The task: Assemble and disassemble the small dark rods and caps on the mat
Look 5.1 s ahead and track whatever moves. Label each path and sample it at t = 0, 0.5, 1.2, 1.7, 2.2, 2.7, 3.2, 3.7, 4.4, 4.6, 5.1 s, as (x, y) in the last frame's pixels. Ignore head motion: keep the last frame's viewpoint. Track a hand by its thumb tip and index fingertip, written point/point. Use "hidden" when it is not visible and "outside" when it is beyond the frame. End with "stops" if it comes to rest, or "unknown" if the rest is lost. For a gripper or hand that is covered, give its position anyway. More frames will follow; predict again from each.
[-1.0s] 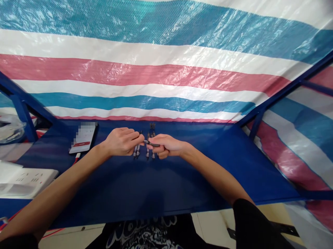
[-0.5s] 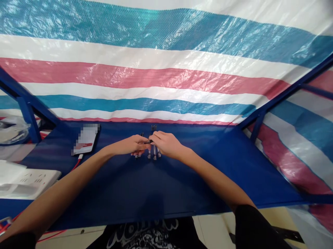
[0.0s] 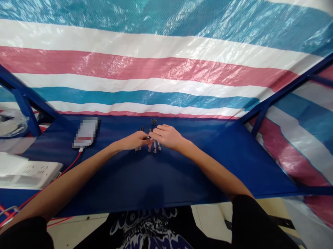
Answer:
dark pen-like rod with cap: (149, 138) (149, 136) (150, 134) (150, 133) (151, 132) (152, 133) (152, 131) (154, 132) stops
left hand: (153, 142)/(149, 148) (145, 137)/(144, 136) (151, 132)/(146, 141) (150, 132)/(139, 139) (150, 132)/(138, 139) (150, 133)/(141, 137) stops
right hand: (152, 135)/(153, 137) (148, 139)/(154, 139) (154, 134)/(155, 135) (151, 136)/(154, 133) (153, 135)/(157, 135) (154, 133)/(161, 137) (155, 130)/(161, 136) (155, 133)/(158, 139) (156, 132)/(161, 139) (156, 132)/(162, 139) (154, 132)/(158, 139)

